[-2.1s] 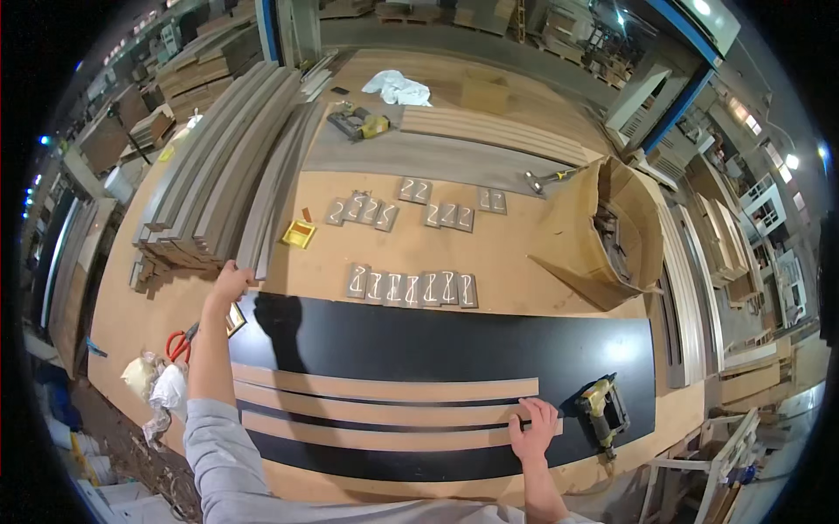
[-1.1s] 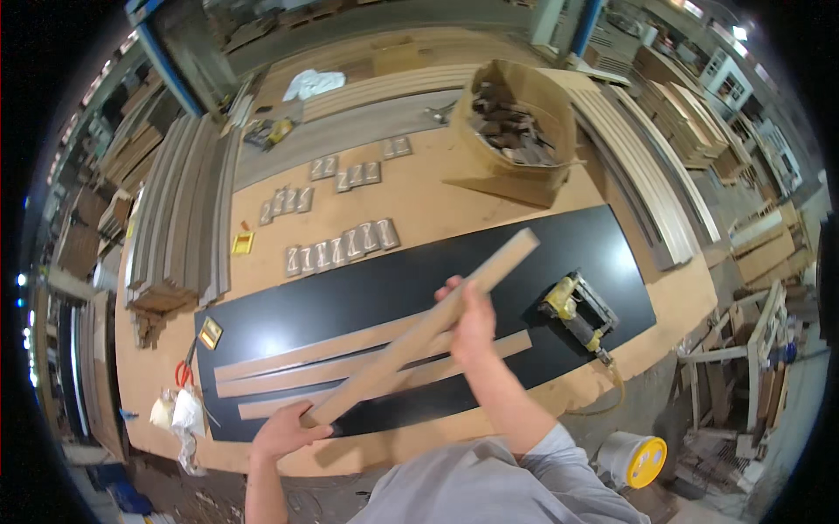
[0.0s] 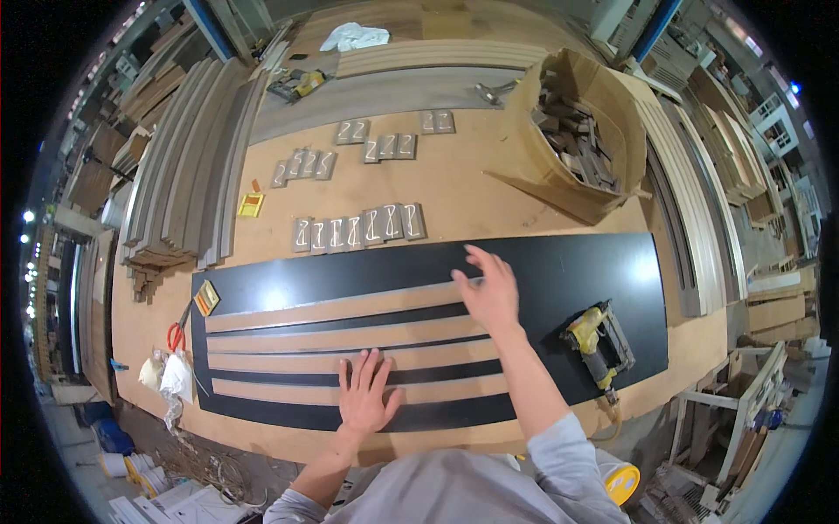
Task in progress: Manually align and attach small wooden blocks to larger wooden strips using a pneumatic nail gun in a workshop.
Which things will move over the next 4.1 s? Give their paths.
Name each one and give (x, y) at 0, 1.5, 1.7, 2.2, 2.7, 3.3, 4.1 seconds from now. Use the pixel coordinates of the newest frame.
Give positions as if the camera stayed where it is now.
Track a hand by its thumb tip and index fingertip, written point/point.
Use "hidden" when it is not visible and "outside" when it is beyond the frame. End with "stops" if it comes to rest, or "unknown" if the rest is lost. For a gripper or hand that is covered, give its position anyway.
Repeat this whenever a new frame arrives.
long wooden strip: (361, 396) (354, 393) (355, 392) (361, 404) (384, 403) (397, 403) (392, 402)
small glued wooden block: (413, 220) (527, 390) (531, 390) (513, 398) (525, 401) (525, 397) (512, 399)
left hand: (398, 392)/(388, 362) (444, 398)/(448, 368) (443, 400)/(447, 371) (452, 408)/(454, 382) (472, 411)/(476, 386) (462, 410)/(474, 385) (466, 419)/(476, 390)
right hand: (457, 276)/(470, 249) (504, 384)/(547, 352) (514, 391)/(559, 361) (515, 404)/(525, 366) (508, 403)/(514, 364) (503, 409)/(509, 364) (500, 414)/(516, 386)

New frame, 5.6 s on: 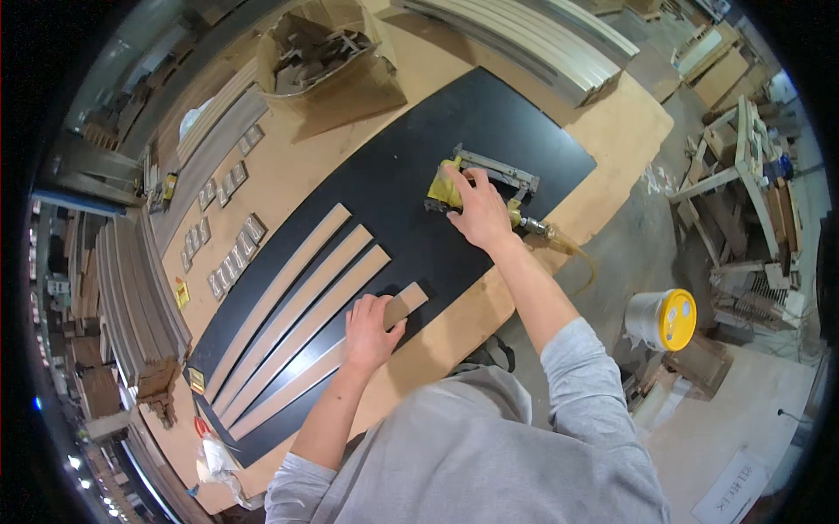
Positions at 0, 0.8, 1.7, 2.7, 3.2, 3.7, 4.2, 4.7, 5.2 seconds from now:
yellow pneumatic nail gun: (481, 191) (456, 283) (445, 285) (454, 293) (432, 304) (415, 309) (423, 308) (419, 315) (440, 215)
long wooden strip: (328, 363) (327, 371) (328, 371) (326, 373) (325, 375) stops
left hand: (401, 322)/(389, 299) (417, 323)/(402, 302) (433, 309)/(419, 287) (432, 307)/(418, 289) (409, 325)/(392, 307) (413, 328)/(396, 306) (413, 327)/(395, 306) (413, 327)/(395, 307) (391, 338)/(369, 311)
right hand: (453, 214)/(449, 169) (437, 304)/(421, 268) (435, 304)/(413, 269) (439, 317)/(423, 275) (420, 328)/(400, 288) (404, 336)/(388, 295) (414, 334)/(395, 295) (410, 341)/(394, 294) (427, 261)/(409, 224)

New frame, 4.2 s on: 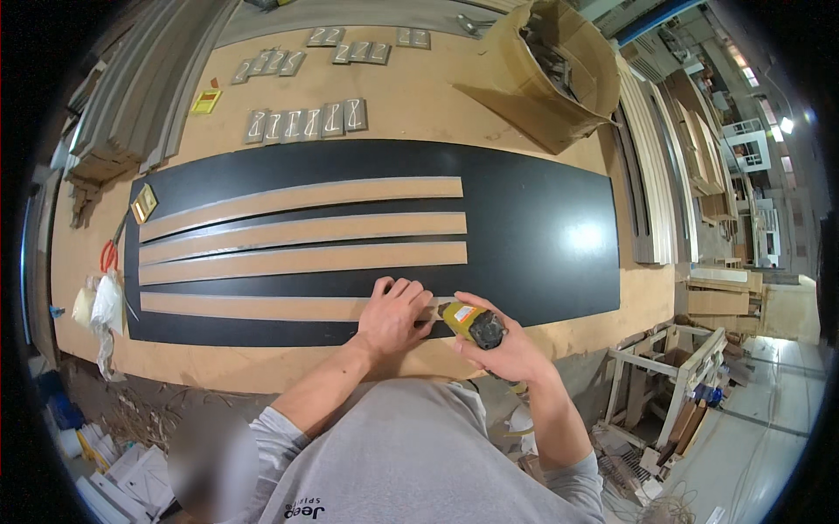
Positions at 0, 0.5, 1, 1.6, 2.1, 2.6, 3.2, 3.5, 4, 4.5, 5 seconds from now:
yellow pneumatic nail gun: (476, 327) (471, 332) (528, 265) (540, 262) stops
small glued wooden block: (355, 115) (355, 115) (355, 115) (355, 115) (355, 115) (355, 115) (434, 243) (431, 235) (478, 256) (464, 271) (463, 266)
left hand: (428, 326)/(428, 298) (427, 326)/(428, 299) (400, 320)/(403, 285) (408, 328)/(411, 298) (402, 325)/(397, 286) (349, 152)/(340, 119) (415, 245)/(467, 203) (389, 268)/(420, 221) (394, 281)/(397, 246) (428, 262)/(437, 231) (417, 280)/(425, 251)
right hand: (459, 345)/(458, 298) (455, 350)/(460, 297) (493, 288)/(507, 251) (453, 318)/(457, 297) (492, 279)/(493, 274) (480, 274)/(491, 268) (484, 252)/(490, 234) (452, 268)/(446, 228) (485, 278)/(492, 252) (472, 286)/(475, 259) (454, 282)/(456, 255)

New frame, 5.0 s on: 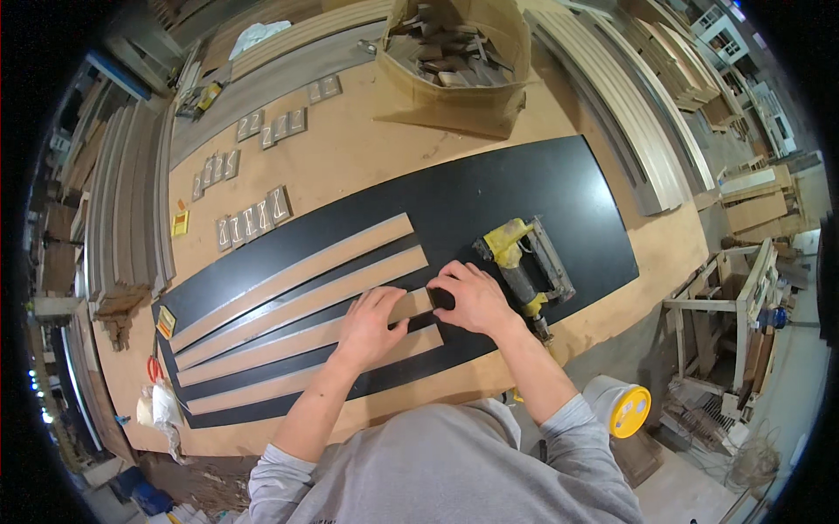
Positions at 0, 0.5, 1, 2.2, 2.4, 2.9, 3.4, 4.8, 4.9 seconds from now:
yellow pneumatic nail gun: (526, 263) (526, 263) (526, 263) (523, 256) (515, 258) (468, 299) (472, 299) (440, 305) (440, 303)
left hand: (403, 323)/(401, 294) (405, 321)/(406, 291) (400, 323)/(402, 291) (408, 320)/(406, 289) (411, 318)/(409, 290) (421, 311)/(417, 284) (418, 309)/(415, 289) (412, 319)/(404, 295) (412, 320)/(404, 296)
right hand: (442, 312)/(434, 286) (441, 309)/(436, 285) (438, 307)/(432, 285) (494, 268)/(511, 222) (507, 272)/(516, 213) (448, 313)/(439, 276) (451, 314)/(442, 271) (420, 327)/(406, 281) (420, 324)/(405, 278)

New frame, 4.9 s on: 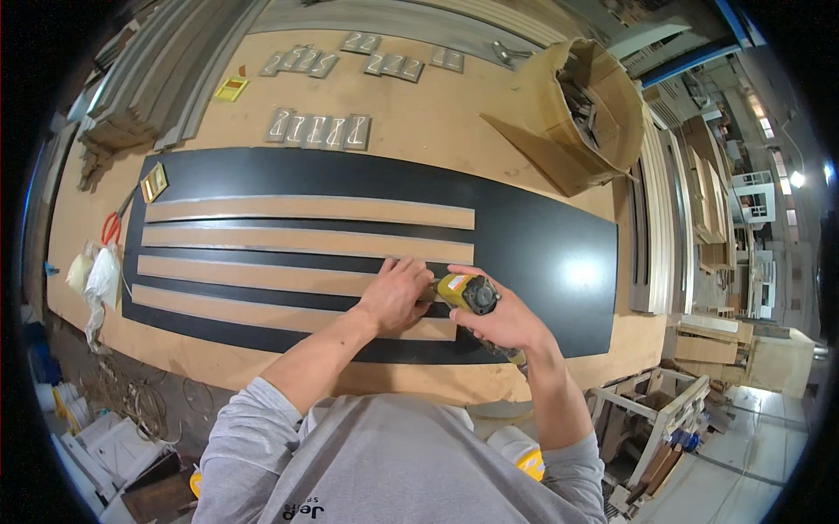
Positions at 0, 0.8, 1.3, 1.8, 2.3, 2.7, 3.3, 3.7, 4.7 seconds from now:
yellow pneumatic nail gun: (476, 304) (500, 303) (546, 296) stops
small glued wooden block: (358, 132) (358, 132) (358, 132) (358, 132) (372, 125) (433, 164) (460, 175) (489, 261) (468, 259)
left hand: (425, 306)/(429, 281) (422, 305)/(429, 278) (449, 308)/(454, 283) (397, 213)/(406, 176) (356, 151)/(371, 99) (410, 173)/(397, 137) (397, 257)/(399, 234) (433, 264)/(439, 235) (425, 270)/(434, 242)
right hand: (453, 315)/(452, 267) (478, 309)/(495, 263) (483, 307)/(496, 284) (474, 312)/(486, 292) (472, 312)/(486, 289) (476, 283)/(495, 259) (462, 199)/(475, 177) (490, 282)/(501, 257) (451, 273)/(457, 248)

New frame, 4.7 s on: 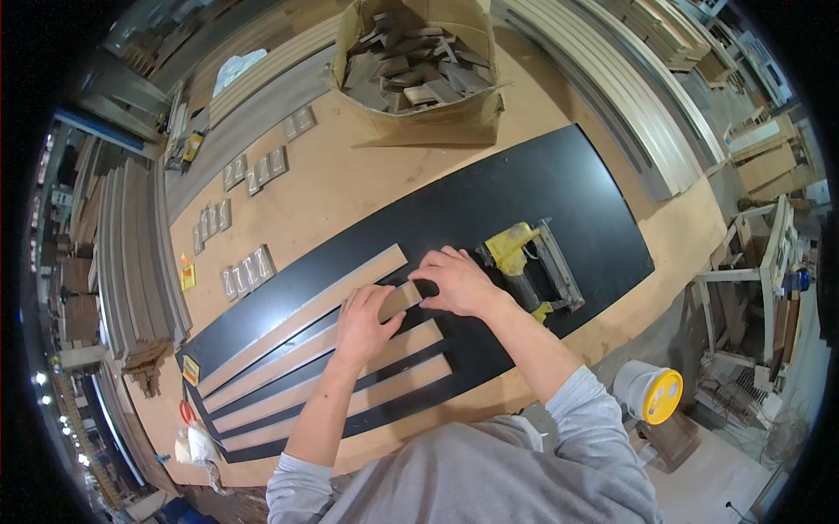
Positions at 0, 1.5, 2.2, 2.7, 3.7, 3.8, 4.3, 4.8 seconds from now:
yellow pneumatic nail gun: (532, 266) (532, 266) (526, 260) (502, 286) (452, 297) (445, 295) (480, 276) (487, 285)
left hand: (400, 317)/(392, 289) (392, 312)/(384, 286) (404, 308)/(393, 282) (409, 310)/(400, 285) (414, 299)/(405, 282) (411, 298)/(402, 281) (415, 300)/(406, 279) (404, 313)/(394, 297)
right hand: (427, 304)/(415, 279) (419, 309)/(416, 291) (499, 272)/(530, 217) (494, 282)/(481, 231) (432, 311)/(423, 271) (428, 310)/(418, 271) (472, 285)/(464, 244) (471, 289)/(468, 245)

